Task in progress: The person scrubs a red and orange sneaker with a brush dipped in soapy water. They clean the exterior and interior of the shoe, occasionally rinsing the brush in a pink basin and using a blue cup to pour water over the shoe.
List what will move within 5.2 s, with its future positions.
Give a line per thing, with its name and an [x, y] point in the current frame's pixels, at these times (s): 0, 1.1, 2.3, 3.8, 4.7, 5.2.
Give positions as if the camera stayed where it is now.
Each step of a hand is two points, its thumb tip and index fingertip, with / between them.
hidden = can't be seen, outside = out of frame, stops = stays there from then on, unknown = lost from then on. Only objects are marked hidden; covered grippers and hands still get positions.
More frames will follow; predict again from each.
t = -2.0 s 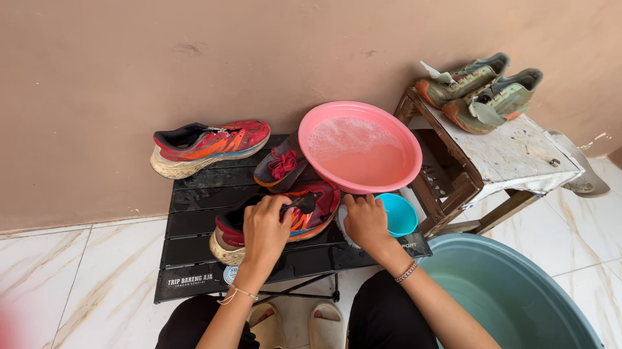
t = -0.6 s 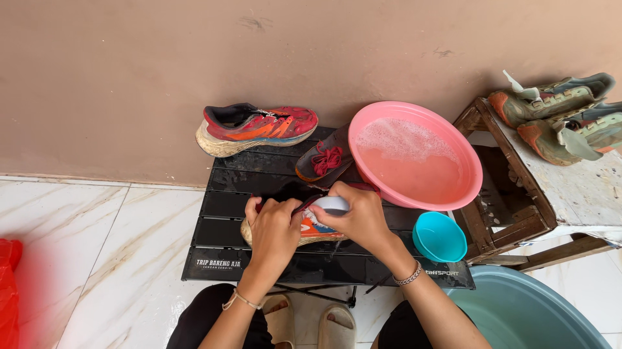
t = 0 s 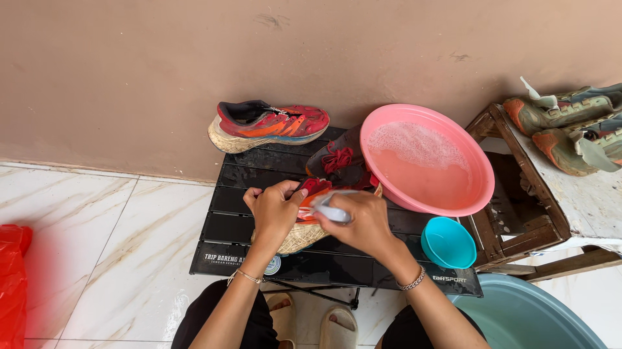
red and orange sneaker: [311, 213] [317, 217] [323, 213] [319, 201] [330, 206] [329, 205]
small pale scrub brush: [330, 207] [341, 208] [323, 239] [408, 183] [339, 225] [334, 250]
left hand: [306, 193]/[304, 192] [309, 199]/[310, 197] [313, 208]/[313, 204] [315, 217]/[293, 205] [303, 203]/[291, 206] [299, 203]/[289, 208]
right hand: [317, 212]/[332, 217] [327, 212]/[341, 210] [308, 248]/[328, 249] [399, 183]/[406, 183] [327, 225]/[345, 231] [319, 259]/[337, 261]

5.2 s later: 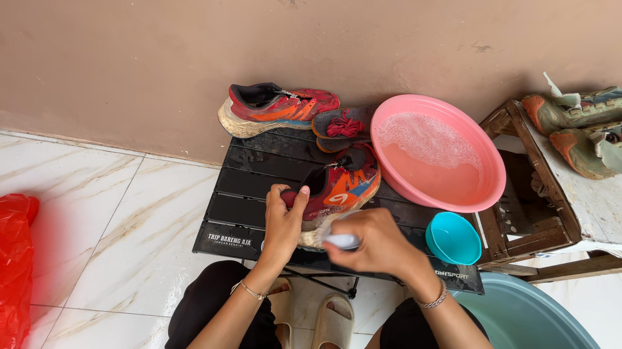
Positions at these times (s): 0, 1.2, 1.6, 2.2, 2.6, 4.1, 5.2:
red and orange sneaker: [335, 192] [344, 191] [346, 191] [348, 193] [345, 194] [333, 188] [332, 186]
small pale scrub brush: [339, 237] [335, 233] [334, 242] [332, 244] [336, 252] [355, 211] [351, 210]
left hand: [305, 188]/[294, 193] [312, 190]/[301, 196] [316, 194]/[304, 200] [322, 200]/[312, 201] [321, 194]/[308, 204] [294, 185]/[289, 198] [288, 187]/[284, 199]
right hand: [323, 245]/[341, 248] [318, 243]/[336, 247] [324, 254]/[337, 257] [317, 261]/[339, 259] [328, 267]/[337, 269] [342, 218]/[355, 218] [333, 217]/[347, 218]

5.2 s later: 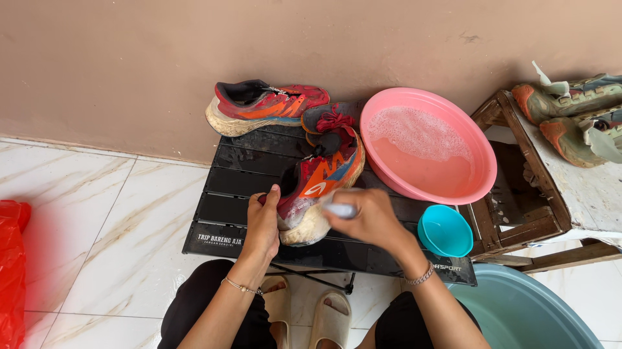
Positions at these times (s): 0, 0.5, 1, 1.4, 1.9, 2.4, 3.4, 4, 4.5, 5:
red and orange sneaker: [321, 184] [330, 190] [334, 194] [333, 197] [333, 192] [326, 193] [312, 184] [317, 183] [322, 192] [321, 191]
small pale scrub brush: [338, 208] [331, 220] [332, 227] [331, 245] [341, 237] [356, 205] [325, 218] [345, 201] [319, 240] [340, 204]
left hand: [277, 187]/[273, 198] [293, 190]/[285, 202] [312, 219]/[304, 216] [316, 218]/[315, 213] [321, 216]/[314, 212] [301, 201]/[302, 197] [256, 192]/[255, 183] [302, 190]/[291, 188] [299, 192]/[288, 194] [302, 193]/[293, 195]
right hand: [321, 216]/[335, 216] [319, 226]/[329, 229] [321, 229]/[334, 235] [323, 249]/[326, 249] [334, 252]/[347, 252] [342, 212]/[344, 217] [315, 242]/[318, 245] [335, 208]/[338, 209] [311, 248]/[320, 247] [332, 207]/[340, 209]

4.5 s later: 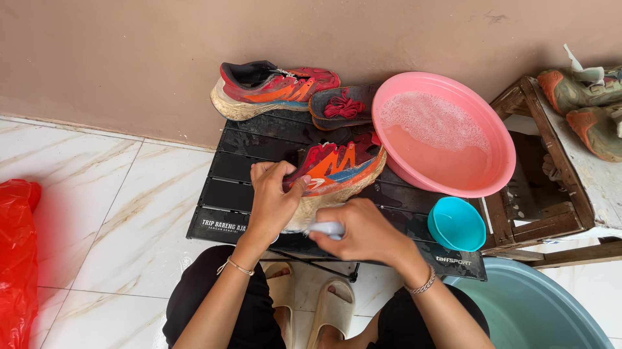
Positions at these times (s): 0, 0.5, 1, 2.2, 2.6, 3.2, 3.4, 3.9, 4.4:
small pale scrub brush: [326, 229] [349, 193] [320, 222] [322, 223] [340, 211] [373, 173] [346, 201] [346, 192] [363, 178]
right hand: [317, 237]/[327, 236] [341, 195]/[349, 198] [312, 229]/[321, 229] [313, 235]/[316, 230] [329, 212]/[330, 211] [363, 175]/[373, 176] [329, 209]/[333, 210] [335, 198]/[345, 197] [353, 182]/[360, 179]

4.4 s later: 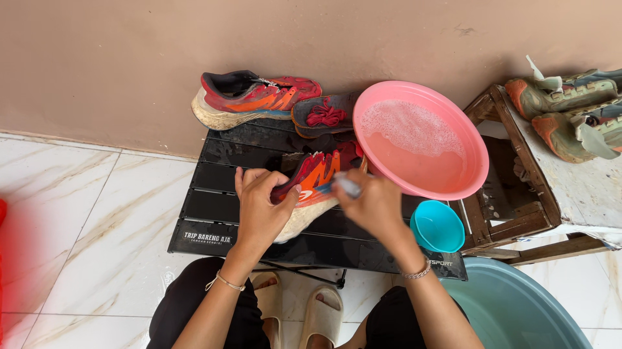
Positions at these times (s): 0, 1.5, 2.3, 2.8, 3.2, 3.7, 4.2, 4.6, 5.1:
red and orange sneaker: [313, 188] [284, 186] [277, 183] [280, 187] [278, 191] [279, 186] [280, 187] [274, 184] [265, 180]
small pale scrub brush: [346, 185] [334, 211] [326, 208] [315, 219] [322, 212] [351, 196] [369, 177] [376, 166] [350, 195]
left hand: [299, 190]/[291, 191] [284, 212]/[306, 190] [276, 213]/[300, 193] [279, 215]/[301, 194] [284, 218]/[302, 192] [278, 213]/[298, 191] [278, 212]/[298, 189] [320, 201]/[325, 173] [298, 211]/[308, 193]
right hand: [336, 189]/[343, 187] [324, 219]/[337, 221] [310, 221]/[322, 224] [303, 234]/[312, 234] [312, 220]/[321, 223] [337, 206]/[346, 206] [361, 178]/[371, 185] [368, 165]/[373, 172] [335, 209]/[353, 216]

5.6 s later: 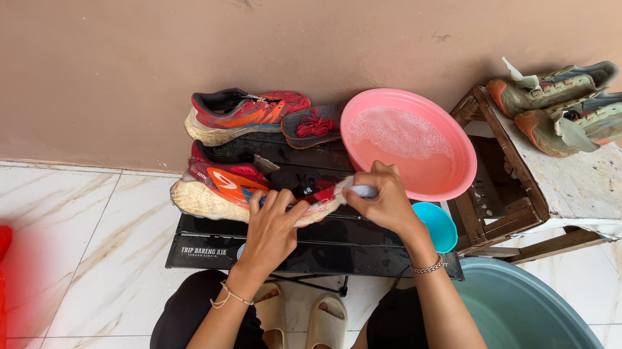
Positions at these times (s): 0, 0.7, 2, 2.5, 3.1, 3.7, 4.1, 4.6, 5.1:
red and orange sneaker: [259, 192] [261, 194] [268, 198] [323, 197] [325, 197] [277, 194] [278, 199] [289, 198] [297, 198]
small pale scrub brush: [359, 190] [358, 188] [352, 208] [372, 173] [373, 177] [345, 185] [347, 186] [320, 210] [301, 227]
left hand: [290, 224]/[304, 215] [285, 221]/[294, 214] [297, 234]/[314, 228] [329, 232]/[323, 217] [331, 234]/[315, 207] [247, 176]/[233, 159] [224, 185]/[218, 186] [232, 201]/[227, 201] [236, 201]/[226, 203]
right hand: [345, 193]/[363, 200] [345, 196]/[364, 204] [339, 219]/[354, 220] [374, 166]/[380, 186] [393, 170]/[382, 187] [349, 168]/[347, 182] [345, 173]/[348, 186] [314, 211]/[323, 213] [293, 226]/[305, 232]

